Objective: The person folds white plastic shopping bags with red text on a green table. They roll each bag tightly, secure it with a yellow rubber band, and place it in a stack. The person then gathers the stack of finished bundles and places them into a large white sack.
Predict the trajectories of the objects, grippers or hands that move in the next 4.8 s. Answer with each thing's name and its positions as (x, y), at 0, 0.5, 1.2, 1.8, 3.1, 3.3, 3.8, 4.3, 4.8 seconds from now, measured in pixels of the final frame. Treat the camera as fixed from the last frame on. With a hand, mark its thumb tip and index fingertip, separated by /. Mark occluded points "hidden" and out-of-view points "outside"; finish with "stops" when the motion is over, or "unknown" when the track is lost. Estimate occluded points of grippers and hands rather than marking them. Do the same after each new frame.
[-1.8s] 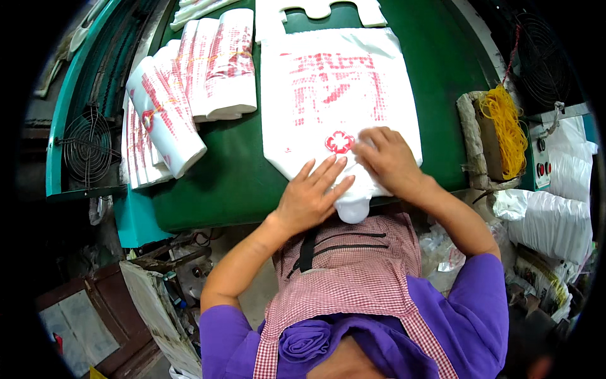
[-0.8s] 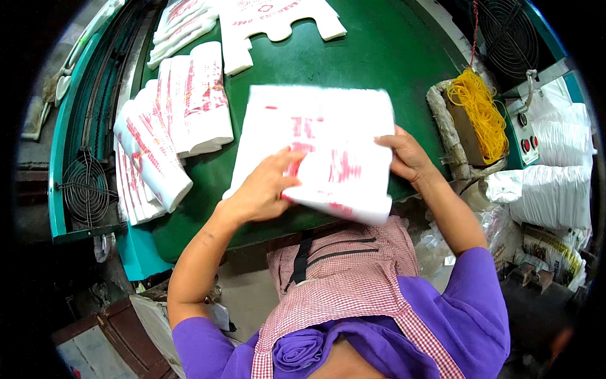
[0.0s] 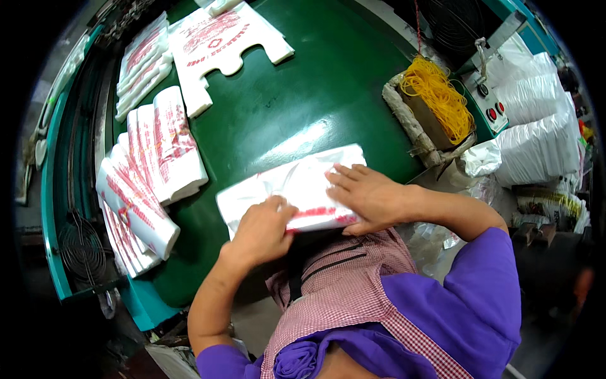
white plastic bag pack with red print: (294, 189) (303, 212) (231, 183) (247, 195) (164, 113) stops
white plastic bag pack with red print: (218, 43) (218, 43) (218, 43) (218, 43) (245, 140) (252, 139) (252, 125) (251, 121) (254, 130)
left hand: (283, 227)/(288, 209) (299, 213)/(287, 187) (214, 197)/(214, 171) (229, 189)/(215, 183) (265, 254)/(262, 218) (258, 271)/(257, 240) (263, 172)/(254, 164) (264, 191)/(271, 177) (262, 190)/(262, 162)
right hand: (341, 221)/(338, 188) (392, 104)/(394, 97) (243, 163)/(239, 157) (305, 211)/(281, 191) (346, 213)/(312, 171) (382, 206)/(347, 176) (288, 157)/(288, 150) (280, 158)/(275, 136) (297, 190)/(284, 162)

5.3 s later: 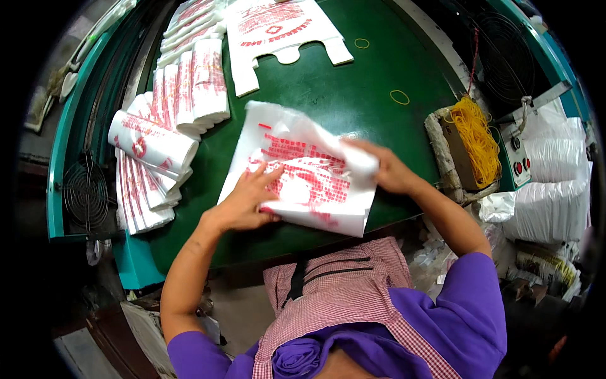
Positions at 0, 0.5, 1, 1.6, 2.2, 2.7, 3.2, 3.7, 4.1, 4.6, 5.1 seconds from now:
white plastic bag pack with red print: (303, 172) (305, 171) (311, 185) (304, 216) (271, 189) (257, 148) (212, 77) (220, 78) stops
white plastic bag pack with red print: (276, 26) (276, 26) (276, 26) (276, 26) (276, 26) (276, 26) (276, 26) (297, 83) (312, 148) (307, 132) (306, 131)
yellow rubber band: (400, 97) (400, 97) (400, 97) (373, 97) (314, 154) (253, 139) hidden hidden hidden hidden hidden
left hand: (273, 218)/(281, 203) (280, 179)/(291, 165) (263, 213)/(261, 194) (292, 219)/(289, 198) (268, 204)/(278, 175) (243, 145)/(236, 141) (233, 112)/(229, 96) (257, 150)/(257, 126) (264, 264)/(272, 232) (291, 174)/(284, 173) (300, 206)/(313, 189)
right hand: (361, 174)/(342, 144) (362, 176)/(340, 168) (342, 194)/(347, 184) (371, 99)/(374, 98) (347, 132)/(329, 102) (301, 149)/(301, 119) (245, 74)/(245, 65) (322, 156)/(319, 147) (389, 232)/(374, 196) (354, 188)/(349, 174) (331, 172)/(324, 146)

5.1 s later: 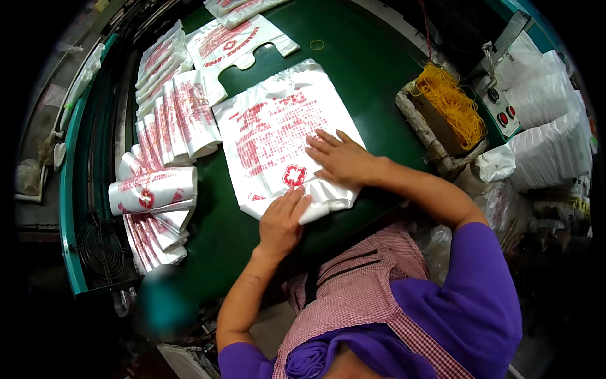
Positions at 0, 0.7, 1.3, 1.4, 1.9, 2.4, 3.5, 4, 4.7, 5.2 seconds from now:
white plastic bag pack with red print: (286, 142) (283, 139) (287, 190) (290, 186) (299, 191) (302, 197) (253, 141) (199, 103) (206, 95) (206, 95)
white plastic bag pack with red print: (230, 43) (230, 43) (230, 43) (230, 43) (230, 43) (230, 43) (230, 43) (228, 45) (296, 123) (307, 131)
yellow rubber band: (317, 45) (317, 45) (317, 45) (317, 45) (317, 45) (322, 49) (267, 150) hidden hidden hidden
left hand: (296, 214)/(305, 196) (280, 190)/(286, 172) (275, 213)/(279, 202) (272, 200)/(285, 184) (277, 231)/(278, 207) (310, 212)/(297, 192) (242, 160)/(236, 151) (228, 129)/(221, 121) (296, 236)/(292, 201) (264, 218)/(267, 208)
right hand: (318, 176)/(306, 152) (338, 190)/(325, 185) (353, 179)/(328, 187) (356, 176)/(331, 183) (347, 194)/(349, 181) (318, 54)/(322, 50) (268, 163)/(264, 122) (244, 72)/(237, 65) (346, 211)/(329, 192) (387, 199)/(377, 190)

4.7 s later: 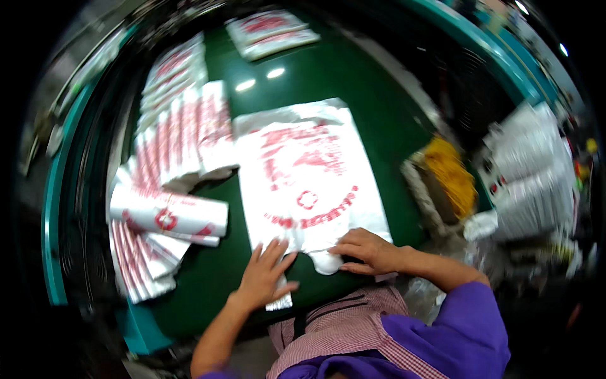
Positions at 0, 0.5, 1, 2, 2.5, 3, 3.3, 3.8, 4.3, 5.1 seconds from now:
white plastic bag pack with red print: (308, 180) (314, 188) (310, 193) (307, 184) (305, 235) (317, 256) (317, 249) (306, 275) (309, 256) (181, 228)
folded white and red bag bundle: (169, 211) (169, 211) (169, 211) (169, 211) (169, 211) (169, 211) (169, 211) (169, 211) (169, 211) (146, 213)
yellow rubber band: hidden hidden hidden hidden hidden hidden hidden (380, 156) (349, 225) hidden
left hand: (292, 285)/(292, 252) (263, 266)/(268, 258) (303, 286)/(319, 263) (279, 245)/(291, 230) (273, 254)/(286, 243) (292, 285)/(292, 273) (309, 258)/(304, 229) (297, 285)/(290, 269) (291, 289)/(291, 253) (166, 234)/(159, 234)
right hand: (346, 267)/(332, 249) (381, 256)/(374, 248) (319, 257)/(320, 241) (363, 211)/(345, 202) (358, 239)/(336, 243) (358, 274)/(354, 253) (359, 221)/(359, 212) (387, 161)/(389, 159) (355, 196)/(347, 211) (188, 229)/(178, 208)

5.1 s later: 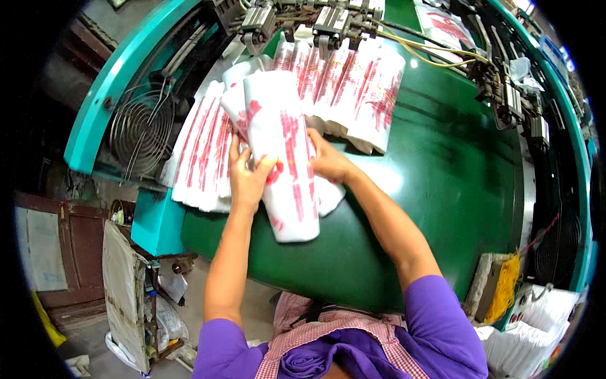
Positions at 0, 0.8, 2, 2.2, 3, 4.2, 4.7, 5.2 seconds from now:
white plastic bag pack with red print: (284, 156) (478, 147) hidden hidden hidden hidden hidden hidden
folded white and red bag bundle: (260, 118) (399, 141) hidden hidden hidden hidden hidden hidden
stack of rolled bag bundles: (322, 99) (322, 99) (333, 108) (331, 111) (308, 143) (380, 168) (375, 176) (375, 181)
left hand: (272, 156)/(256, 145) (395, 127)/(410, 128) (352, 96)/(339, 76) (308, 84)/(277, 63) (261, 126)/(234, 134) (322, 87)/(331, 97) (285, 160)/(296, 160) (260, 227)/(266, 220)
right hand: (295, 166)/(295, 136) (478, 163)/(487, 143) (382, 109)/(412, 84) (380, 109)/(409, 83) (364, 134)/(388, 99) (452, 115)/(441, 115) (459, 178)/(445, 174) (459, 213)/(458, 203)

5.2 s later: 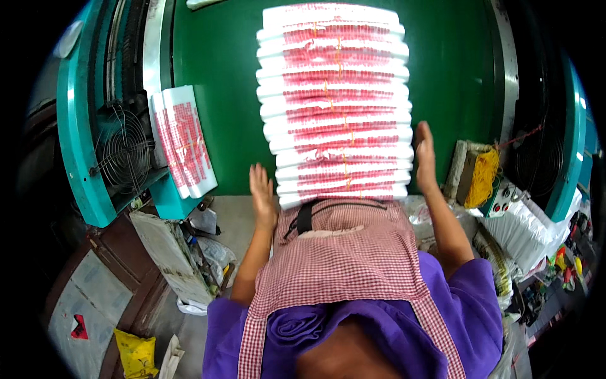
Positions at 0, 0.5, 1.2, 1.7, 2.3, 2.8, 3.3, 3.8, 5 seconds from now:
stack of rolled bag bundles: (336, 106) (334, 111) (340, 158) (358, 155) (497, 268) (515, 267) (560, 215) (581, 174) (557, 158)
left hand: (254, 184)/(256, 168) (309, 202)/(317, 194) (298, 152)/(269, 117) (300, 142)/(292, 107) (492, 258)/(503, 231) (522, 257)/(533, 238) (565, 204)/(567, 188) (586, 164)/(588, 151) (558, 150)/(560, 147)
right hand: (418, 137)/(422, 118) (289, 40)/(300, 24) (371, 165)/(407, 125) (391, 177)/(426, 143) (480, 288)/(497, 284) (501, 285)/(505, 283) (551, 233)/(552, 232) (576, 188)/(575, 187) (554, 170)/(553, 183)

